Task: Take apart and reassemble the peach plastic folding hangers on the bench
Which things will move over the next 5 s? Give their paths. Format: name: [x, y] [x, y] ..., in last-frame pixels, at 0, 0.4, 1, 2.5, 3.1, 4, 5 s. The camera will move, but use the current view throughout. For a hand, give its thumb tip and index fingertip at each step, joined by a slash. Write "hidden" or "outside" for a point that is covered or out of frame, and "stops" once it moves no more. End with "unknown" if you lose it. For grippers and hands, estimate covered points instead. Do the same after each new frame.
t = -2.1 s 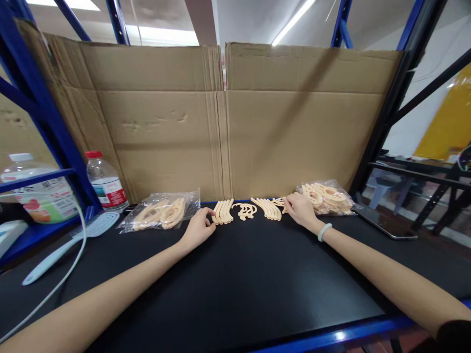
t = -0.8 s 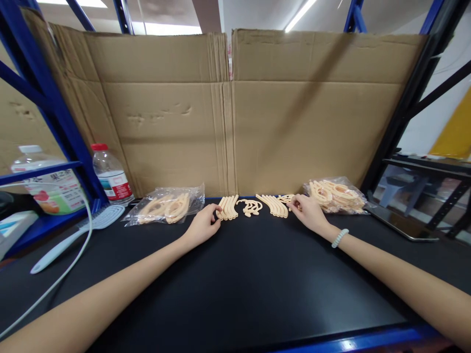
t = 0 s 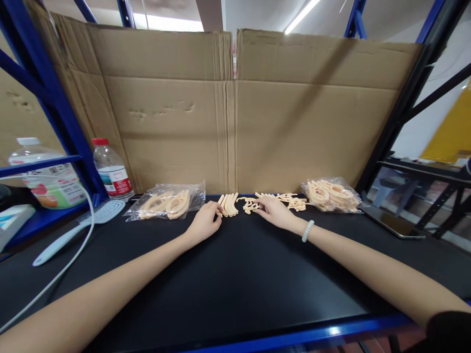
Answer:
peach plastic hanger arm: [220, 202] [218, 201] [219, 188] [234, 219] [236, 226] [236, 217] [238, 213]
peach plastic hanger hook: [249, 208] [248, 209] [266, 204] [262, 213] [262, 208] stops
left hand: [218, 216]/[223, 214] [219, 215]/[224, 215] [221, 205]/[224, 205] [255, 224]/[249, 222] [257, 227]/[251, 226] [259, 227]/[251, 225] [261, 226]/[252, 224]
right hand: [256, 209]/[253, 206] [251, 204]/[251, 209] [263, 206]/[264, 208] [258, 219]/[259, 219] [258, 219]/[258, 222] [258, 221]/[261, 224] [257, 221]/[255, 221]

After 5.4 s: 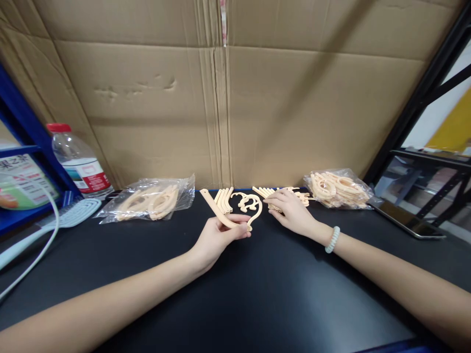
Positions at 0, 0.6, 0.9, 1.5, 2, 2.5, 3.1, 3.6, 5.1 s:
peach plastic hanger arm: [220, 214] [218, 213] [218, 213] [216, 214] [217, 217] [219, 219] [221, 219] [222, 219] [234, 239]
peach plastic hanger hook: [258, 207] [255, 207] [255, 208] [252, 208] [245, 213] [243, 219] [242, 218] [243, 218] [255, 216]
peach plastic hanger arm: [262, 195] [262, 195] [264, 198] [262, 193] [260, 200] [268, 207] [268, 213] [268, 219] [273, 237]
left hand: [251, 226]/[249, 219] [250, 226]/[247, 220] [250, 227]/[246, 220] [251, 228]/[245, 222] [252, 231]/[245, 226] [254, 236]/[249, 232] [254, 238]/[250, 235] [253, 239]/[247, 236] [219, 238]/[217, 235]
right hand: [270, 209]/[262, 204] [271, 208]/[266, 213] [273, 210]/[266, 211] [275, 200]/[269, 201] [264, 219]/[262, 212] [257, 226]/[256, 218] [257, 229]/[256, 224] [254, 234]/[253, 230] [284, 236]/[284, 231]

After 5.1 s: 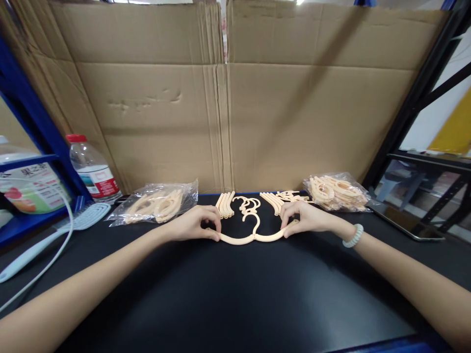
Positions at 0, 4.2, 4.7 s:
left hand: [221, 240]/[220, 236] [215, 228]/[215, 229] [214, 231]/[216, 232]

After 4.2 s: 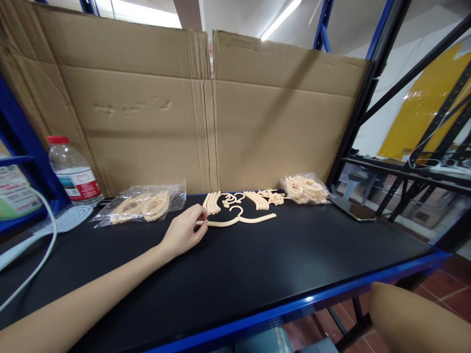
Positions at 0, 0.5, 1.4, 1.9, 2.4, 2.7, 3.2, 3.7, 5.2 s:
peach plastic hanger arm: [205, 202] [205, 202] [205, 202] [205, 202] [208, 203] [208, 195] [229, 221] [219, 211] [215, 225]
peach plastic hanger hook: [237, 197] [237, 197] [237, 197] [236, 199] [244, 191] [250, 190] [251, 203] [253, 203] [244, 211]
left hand: [204, 220]/[204, 221] [204, 223]/[206, 224] [196, 217]/[204, 215] [200, 212]/[208, 213] [203, 214]/[207, 218] [200, 207]/[214, 204] [230, 225]/[234, 229] [230, 226]/[225, 220] [239, 235]/[229, 237]

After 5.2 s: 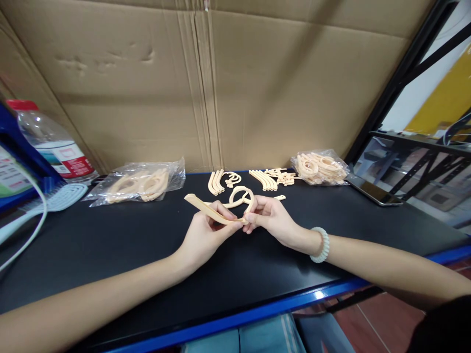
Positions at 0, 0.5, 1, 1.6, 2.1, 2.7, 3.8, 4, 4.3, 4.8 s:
peach plastic hanger arm: [211, 213] [215, 206] [217, 203] [213, 203] [212, 203] [212, 204] [213, 204] [213, 204] [212, 204] [200, 197]
peach plastic hanger hook: [248, 194] [237, 197] [240, 195] [247, 192] [246, 194] [243, 192] [241, 197] [242, 195] [242, 192] [236, 183]
peach plastic hanger arm: [261, 179] [261, 179] [259, 177] [261, 185] [253, 188] [259, 184] [253, 197] [251, 195] [251, 194] [259, 200]
left hand: [243, 221]/[231, 223] [242, 218]/[234, 206] [242, 215]/[236, 208] [239, 214]/[231, 208] [241, 219]/[234, 208] [241, 218]/[231, 206] [241, 222]/[225, 214] [241, 222]/[226, 214] [240, 220]/[226, 213] [226, 203]/[213, 200]
right hand: [241, 217]/[251, 218] [241, 209]/[244, 209] [265, 188]/[260, 191] [271, 171]/[268, 173] [261, 187]/[258, 189] [250, 205]/[250, 204] [243, 223]/[243, 218] [243, 224]/[243, 219] [240, 223]/[245, 217] [262, 200]/[265, 193]

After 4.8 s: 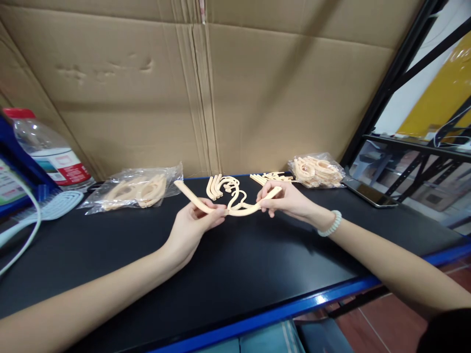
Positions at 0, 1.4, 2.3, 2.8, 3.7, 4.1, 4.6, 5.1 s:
peach plastic hanger arm: [199, 203] [226, 215] [226, 213] [227, 213] [224, 213] [220, 214] stops
peach plastic hanger hook: [235, 188] [243, 196] stops
peach plastic hanger arm: [209, 188] [209, 188] [209, 188] [209, 188] [209, 188] [209, 188] [204, 186] [200, 174]
peach plastic hanger hook: [235, 182] [235, 182] [235, 182] [235, 182] [235, 182] [235, 182] [233, 180] [263, 159]
left hand: [224, 208]/[212, 205] [215, 214]/[221, 209] [216, 215]/[221, 209] [216, 217]/[223, 213] [212, 209]/[217, 206] [200, 195]/[210, 192] [200, 198]/[210, 199] [198, 190]/[205, 191]
right hand: [261, 204]/[264, 198] [261, 212]/[260, 211] [260, 203]/[258, 202] [264, 202]/[260, 205] [260, 198]/[259, 199] [246, 186]/[241, 188] [236, 183]/[236, 186] [265, 165]/[262, 170]

